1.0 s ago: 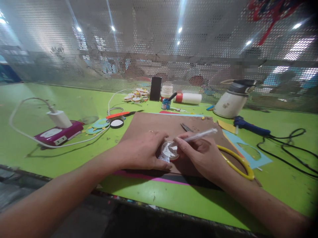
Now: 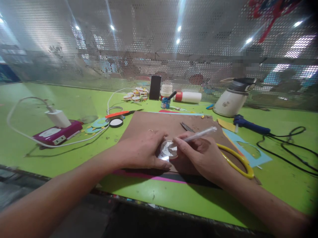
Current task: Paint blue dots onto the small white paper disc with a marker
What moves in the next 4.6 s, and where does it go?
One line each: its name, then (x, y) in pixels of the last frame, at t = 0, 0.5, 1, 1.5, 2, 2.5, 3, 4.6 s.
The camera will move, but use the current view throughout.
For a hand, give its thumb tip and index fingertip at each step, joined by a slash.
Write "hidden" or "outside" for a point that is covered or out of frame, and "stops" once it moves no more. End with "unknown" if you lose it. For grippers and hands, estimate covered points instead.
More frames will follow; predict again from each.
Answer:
clear-barreled pen: (194, 136) (194, 136) (195, 135) (195, 136) (194, 137) (202, 137) (193, 140) (204, 132)
small clear protractor: (165, 151) (165, 152) (165, 151) (165, 151) (165, 151) (154, 127) (145, 120) hidden
left hand: (171, 166)/(166, 143) (171, 167)/(166, 145) (170, 166)/(168, 142) (171, 165)/(167, 143) (171, 166)/(167, 145) (166, 138)/(160, 105) (158, 124)/(147, 100) (153, 141)/(154, 122)
right hand: (174, 139)/(174, 149) (175, 140)/(178, 156) (176, 137)/(174, 145) (175, 138)/(174, 145) (176, 138)/(176, 149) (184, 132)/(181, 131) (177, 143)/(176, 136) (190, 127)/(189, 129)

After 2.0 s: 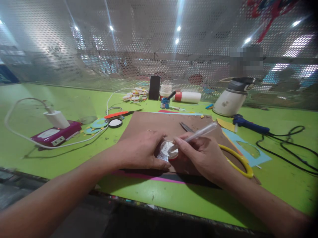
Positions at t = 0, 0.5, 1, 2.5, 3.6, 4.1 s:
clear-barreled pen: (193, 137) (201, 137) (192, 140) (203, 132) (195, 137) (194, 137)
small clear protractor: (164, 151) (154, 127) (144, 120) hidden hidden (144, 130)
left hand: (170, 166)/(166, 145) (165, 138)/(159, 106) (157, 124)/(146, 100) (152, 141)/(153, 122) (169, 149)/(170, 128) (179, 159)/(173, 143)
right hand: (175, 138)/(175, 149) (183, 132)/(180, 131) (176, 143)/(175, 136) (189, 127)/(188, 129) (183, 133)/(183, 134) (186, 132)/(180, 130)

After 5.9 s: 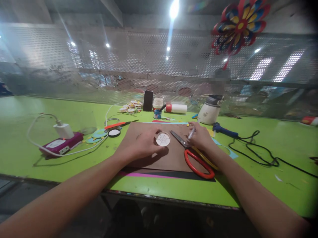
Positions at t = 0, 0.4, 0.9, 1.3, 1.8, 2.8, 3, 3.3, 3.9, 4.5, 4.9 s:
clear-barreled pen: (191, 134) (186, 137) (184, 134) (187, 137) stops
white paper disc on a red-rimmed cap: (162, 139) (162, 139) (163, 142) (164, 147) stops
left hand: (165, 149)/(163, 137) (165, 148)/(161, 137) (168, 150)/(166, 139) (167, 156)/(166, 137) (165, 157)/(167, 135) outside unknown
right hand: (189, 134)/(187, 123) (183, 133)/(184, 130) (183, 130)/(186, 127) (189, 127)/(191, 126) (189, 127)/(191, 126) (190, 114)/(189, 118) (195, 104)/(193, 111) (187, 110)/(196, 117) unknown

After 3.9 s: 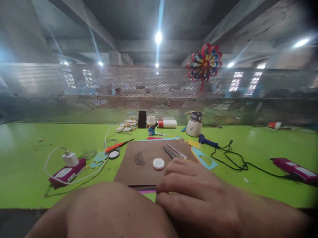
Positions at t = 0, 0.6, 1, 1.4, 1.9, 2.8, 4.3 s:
left hand: outside (156, 150)/(157, 149) (156, 157)/(158, 153) (158, 174)/(162, 153) (159, 170)/(162, 153) (158, 171)/(164, 156) (158, 168)/(164, 153)
right hand: (163, 214)/(159, 216) (180, 133)/(181, 133) (181, 131)/(182, 129) (183, 135)/(184, 134) (178, 133)/(180, 131) (153, 128)/(155, 126) (198, 123)/(201, 122)

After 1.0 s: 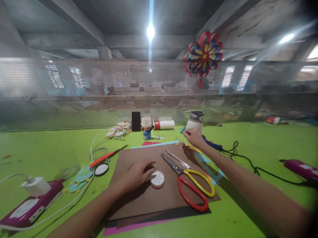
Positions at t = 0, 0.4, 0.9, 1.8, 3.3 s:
left hand: (154, 170)/(156, 164) (157, 196)/(161, 165) (158, 190)/(161, 165) (157, 192)/(164, 168) (157, 187)/(163, 164)
right hand: (181, 134)/(182, 131) (183, 139)/(184, 137) (177, 136)/(179, 134) (149, 131)/(150, 129) (198, 123)/(201, 122)

